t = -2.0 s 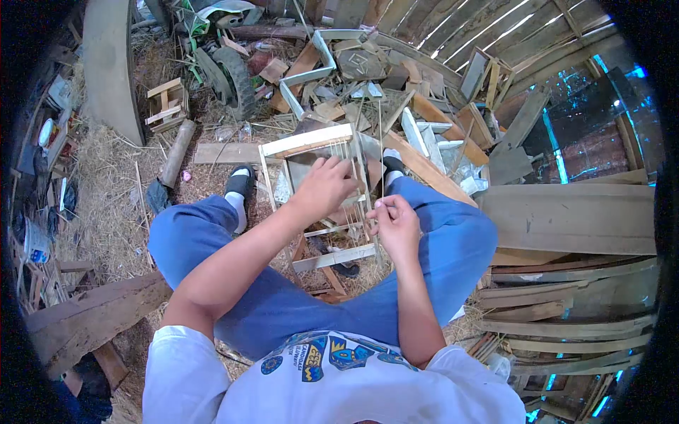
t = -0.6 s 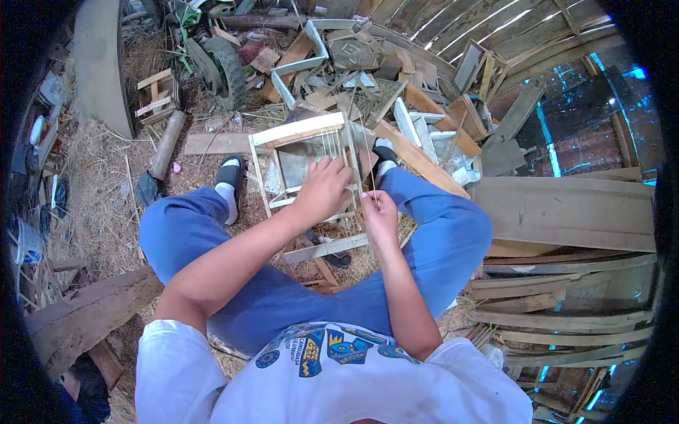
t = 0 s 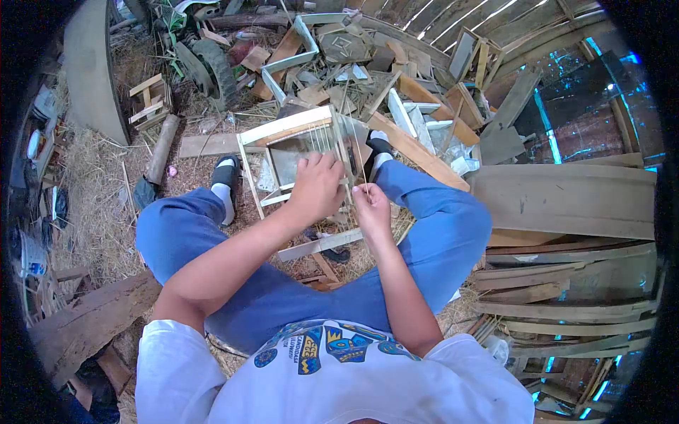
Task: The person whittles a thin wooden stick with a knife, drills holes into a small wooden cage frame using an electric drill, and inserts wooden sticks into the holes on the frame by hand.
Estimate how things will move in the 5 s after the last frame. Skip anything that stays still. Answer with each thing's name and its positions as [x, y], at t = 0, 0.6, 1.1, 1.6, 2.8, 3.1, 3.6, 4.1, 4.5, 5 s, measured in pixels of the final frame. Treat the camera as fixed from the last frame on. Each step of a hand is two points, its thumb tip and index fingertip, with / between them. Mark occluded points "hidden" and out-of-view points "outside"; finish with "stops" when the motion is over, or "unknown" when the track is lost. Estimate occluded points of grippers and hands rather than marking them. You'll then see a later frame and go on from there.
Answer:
red electric drill: hidden hidden hidden hidden [198, 232] [198, 232] [198, 232] [198, 231] [192, 234] [170, 175]
left hand: [340, 189]/[339, 177] [339, 191]/[338, 177] [343, 192]/[339, 178] [292, 137]/[282, 137] [131, 362]/[140, 351] [99, 350]/[108, 340] [88, 222]/[97, 224] [107, 237]/[112, 241] [108, 229]/[113, 233] [110, 216]/[115, 221]
right hand: [356, 188]/[356, 191] [355, 188]/[355, 191] [368, 181]/[362, 187] [337, 168]/[339, 167] [252, 162]/[249, 167] [179, 187]/[181, 190] [191, 217]/[194, 222] [200, 235]/[206, 223] [194, 242]/[199, 227] [161, 180]/[179, 165]

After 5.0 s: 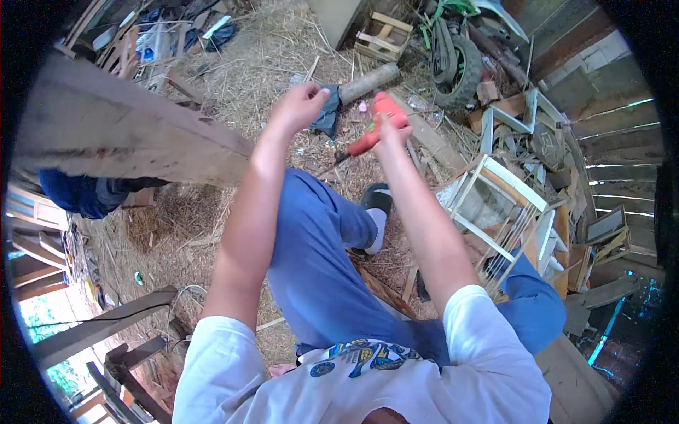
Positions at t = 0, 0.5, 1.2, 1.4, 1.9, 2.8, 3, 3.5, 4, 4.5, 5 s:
small wooden cage frame: [494, 220] [494, 220] [480, 231] [488, 237] [539, 229] [532, 231] [523, 227] [521, 229] [506, 236] [499, 239] [497, 241]
red electric drill: [386, 117] [567, 123] [601, 332] [589, 332] [583, 331] [538, 338] [537, 334] [534, 326] [534, 331] [530, 336] [531, 338]
left hand: [328, 93]/[321, 100] [335, 66]/[328, 76] [481, 157]/[474, 168] [487, 156]/[481, 171] [518, 151]/[520, 158] [494, 237]/[496, 219] [478, 232]/[481, 217] [480, 241]/[480, 226] [463, 265]/[465, 244] [467, 273]/[465, 253] [462, 276]/[458, 259]
right hand: [380, 113]/[400, 118] [569, 137]/[560, 110] [582, 361]/[588, 331] [574, 358]/[580, 332] [569, 359]/[574, 336] [539, 351]/[538, 335] [538, 345]/[536, 333] [535, 339]/[532, 327] [534, 343]/[533, 332] [531, 346]/[529, 336] [530, 348]/[528, 339]

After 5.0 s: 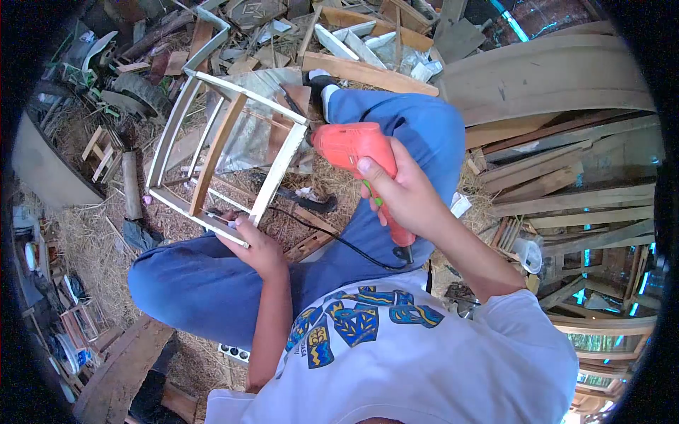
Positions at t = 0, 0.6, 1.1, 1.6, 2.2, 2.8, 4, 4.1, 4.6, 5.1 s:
small wooden cage frame: [228, 157] [231, 156] [228, 156] [229, 155] [229, 155] [229, 155] [239, 149] [244, 152] [233, 141] [209, 142]
red electric drill: [356, 151] [350, 152] [349, 152] [350, 152] [350, 151] [351, 151] [354, 175] [355, 179] [370, 175] [376, 160]
left hand: [239, 221]/[228, 214] [239, 219]/[222, 212] [238, 220]/[223, 213] [238, 219]/[228, 211] [239, 219]/[226, 213] [238, 216]/[211, 218] [310, 192]/[322, 165] [314, 192]/[322, 168] [279, 172]/[268, 152] [236, 157]/[227, 139]

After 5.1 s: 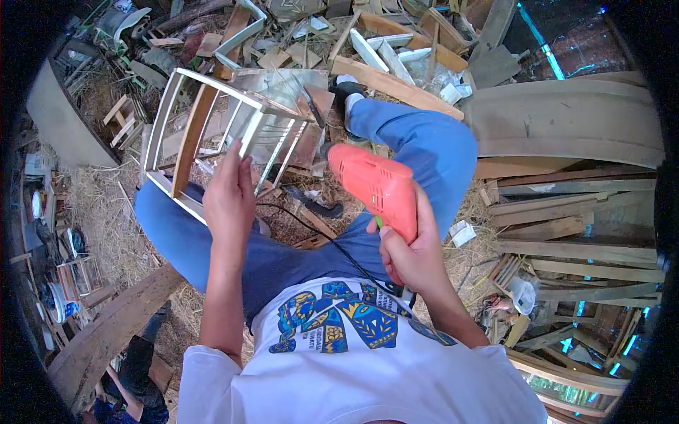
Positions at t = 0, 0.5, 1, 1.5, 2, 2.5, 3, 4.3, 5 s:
red electric drill: [376, 188] [351, 175] [325, 179] [308, 183] [301, 189] [300, 194] [300, 194] [292, 192] [291, 191]
left hand: [244, 161]/[238, 142] [244, 167]/[236, 152] [259, 165]/[254, 161] [273, 161]/[263, 151] [278, 165]/[261, 157] [280, 167]/[266, 161] [281, 167]/[265, 163] [268, 164]/[267, 162] [248, 159]/[255, 175]
right hand: [386, 229]/[400, 175] [366, 214]/[378, 162] [334, 220]/[351, 166] [318, 224]/[335, 169] [311, 230]/[324, 177] [306, 237]/[325, 180] [307, 236]/[325, 178] [302, 236]/[317, 183] [299, 236]/[313, 181]

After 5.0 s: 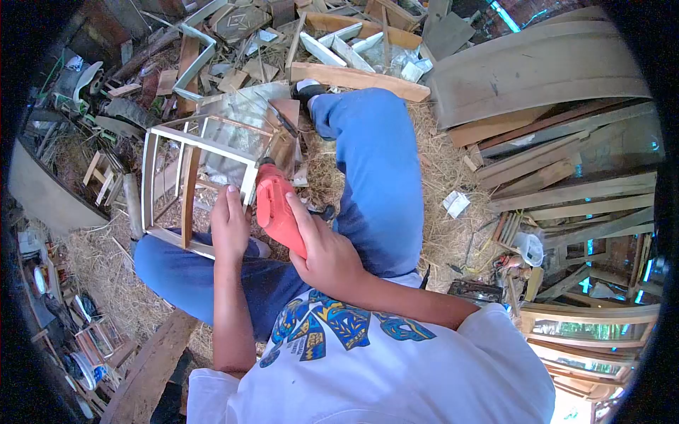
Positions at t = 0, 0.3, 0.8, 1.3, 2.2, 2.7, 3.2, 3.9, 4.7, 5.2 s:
left hand: [231, 186]/[241, 199] [230, 184]/[242, 200] [232, 183]/[242, 197] [258, 187]/[248, 201] [259, 188]/[248, 199] [259, 189]/[247, 200] [258, 189]/[247, 203] [257, 187]/[247, 205] [253, 186]/[246, 203] [244, 185]/[251, 200]

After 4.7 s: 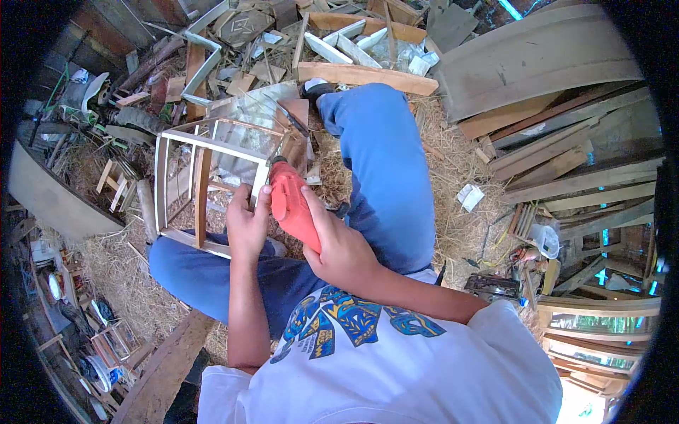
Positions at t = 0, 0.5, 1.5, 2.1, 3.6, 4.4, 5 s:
left hand: [264, 184]/[259, 202] [255, 184]/[263, 198] [255, 186]/[262, 200] [255, 184]/[266, 200] [245, 186]/[252, 199] stops
right hand: [311, 243]/[312, 187] [310, 241]/[311, 184] [314, 241]/[318, 182] [309, 243]/[309, 190] [300, 245]/[307, 190] stops

